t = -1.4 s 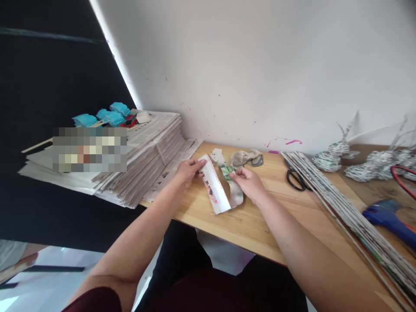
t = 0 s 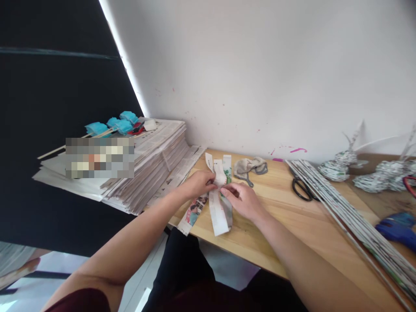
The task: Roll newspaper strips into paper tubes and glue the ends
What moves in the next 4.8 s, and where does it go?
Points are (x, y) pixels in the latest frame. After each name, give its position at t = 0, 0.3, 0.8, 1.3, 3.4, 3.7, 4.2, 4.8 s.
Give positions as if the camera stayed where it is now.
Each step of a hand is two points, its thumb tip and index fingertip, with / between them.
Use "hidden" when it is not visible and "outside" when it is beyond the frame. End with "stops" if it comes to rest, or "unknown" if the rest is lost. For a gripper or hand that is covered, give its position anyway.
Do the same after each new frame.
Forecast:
newspaper strip with green print: (224, 204) (225, 208) (229, 211) (229, 211) (229, 215) (230, 225) (230, 233) (229, 238)
newspaper strip with red and teal pictures: (197, 206) (204, 214) (188, 187) hidden (180, 185) stops
left hand: (216, 186)/(211, 187) (221, 193)/(218, 193) (195, 174)/(198, 162) unknown
right hand: (224, 189)/(222, 191) (229, 182)/(228, 185) (233, 179)/(235, 186) (232, 180)/(235, 185) (224, 206)/(226, 184) (222, 218)/(223, 185) (229, 190)/(229, 185) (232, 194)/(233, 193)

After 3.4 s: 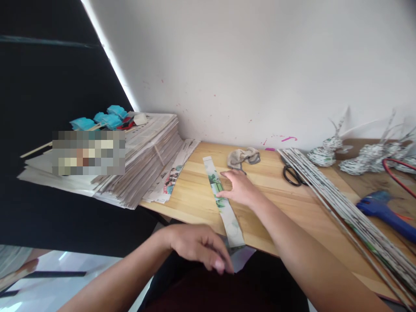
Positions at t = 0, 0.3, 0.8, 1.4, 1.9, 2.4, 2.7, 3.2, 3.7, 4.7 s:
newspaper strip with green print: (223, 204) (224, 212) (224, 220) (223, 224) (221, 213) (232, 208) (235, 213) (237, 216) (234, 214) (229, 219)
left hand: (222, 264)/(231, 262) (206, 185)/(206, 177) (220, 208)/(222, 184) (220, 211)/(224, 185) (232, 171)/(237, 175) (240, 170)/(234, 169) (245, 200)/(240, 190) (246, 248)/(247, 229) (230, 183)/(226, 169) (227, 189)/(226, 182)
right hand: (217, 195)/(220, 175) (216, 206)/(217, 176) (222, 180)/(222, 175) (225, 183)/(227, 183) (238, 164)/(238, 164) (237, 167)/(227, 161) (237, 163)/(232, 163) (242, 160)/(236, 161) (238, 165)/(233, 159) (238, 161)/(228, 162)

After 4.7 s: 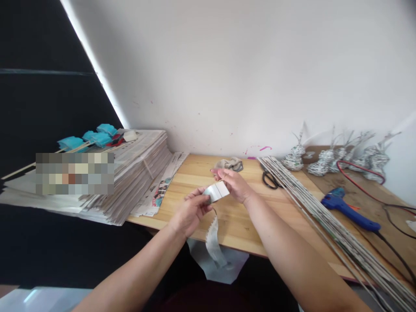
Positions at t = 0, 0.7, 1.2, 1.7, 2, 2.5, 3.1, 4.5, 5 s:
newspaper strip with green print: (214, 224) (223, 224) (217, 211) (216, 212) (217, 211) (217, 209) stops
beige cloth with gray trim: (225, 165) (225, 165) (230, 165) (231, 165) (230, 165) (233, 164) (230, 164) (226, 162) (226, 162)
left hand: (211, 195)/(211, 189) (241, 200)/(244, 200) (223, 170)/(225, 167) (222, 169)/(225, 169) (223, 172)/(226, 172) (221, 168)/(225, 167) stops
right hand: (220, 170)/(213, 171) (224, 176)/(225, 166) (222, 174)/(231, 160) (229, 167)/(233, 169) (232, 165)/(233, 169) (230, 165)/(231, 170) (231, 161)/(231, 163) unknown

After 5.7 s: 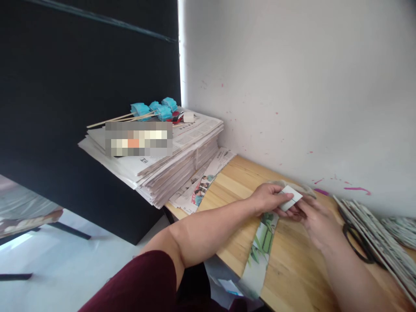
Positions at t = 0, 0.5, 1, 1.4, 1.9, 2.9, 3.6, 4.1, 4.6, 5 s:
left hand: (296, 195)/(295, 201) (291, 197)/(294, 201) (291, 198)/(290, 199) (290, 196)/(290, 199) (293, 198)/(289, 201) (290, 201)/(288, 203) (295, 198)/(290, 201) (290, 198)/(290, 202) stops
right hand: (292, 195)/(290, 193) (294, 199)/(288, 200) (292, 198)/(288, 196) (292, 198)/(287, 194) (291, 199)/(286, 196) (295, 194)/(291, 202) (293, 197)/(286, 197) (297, 197)/(292, 199) (293, 196)/(292, 201) (301, 196)/(294, 201)

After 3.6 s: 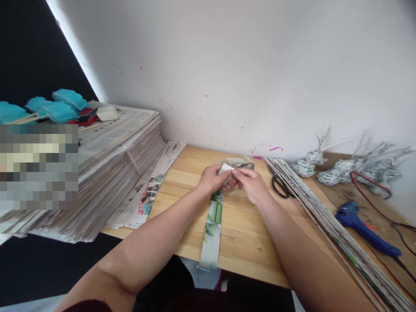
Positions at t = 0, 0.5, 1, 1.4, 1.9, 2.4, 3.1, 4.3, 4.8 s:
left hand: (235, 170)/(233, 174) (232, 172)/(233, 174) (233, 172)/(233, 176) (233, 171)/(233, 173) (233, 173)/(234, 176) (235, 176)/(236, 178) (234, 176)/(235, 176) (237, 179)/(235, 178) (238, 178)/(234, 180)
right hand: (232, 171)/(229, 171) (235, 169)/(234, 172) (233, 170)/(234, 174) (238, 167)/(236, 172) (235, 171)/(233, 173) (233, 169)/(238, 177) (233, 171)/(232, 173) (232, 171)/(234, 174) (232, 170)/(234, 176)

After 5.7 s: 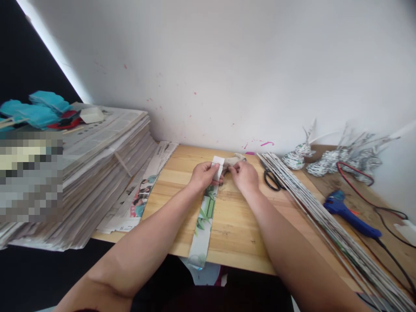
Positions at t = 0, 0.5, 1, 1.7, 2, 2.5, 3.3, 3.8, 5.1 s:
beige cloth with gray trim: (233, 161) (233, 160) (224, 155) stops
left hand: (221, 164)/(221, 170) (223, 164)/(223, 171) (224, 166)/(223, 171) (225, 166)/(225, 172) (227, 169)/(227, 175) (229, 172)/(228, 175) (232, 177)/(232, 178) (232, 173)/(229, 177) (229, 178)/(230, 178)
right hand: (231, 166)/(232, 170) (238, 160)/(232, 165) (231, 162)/(230, 170) (229, 165)/(226, 166) (228, 166)/(227, 172) stops

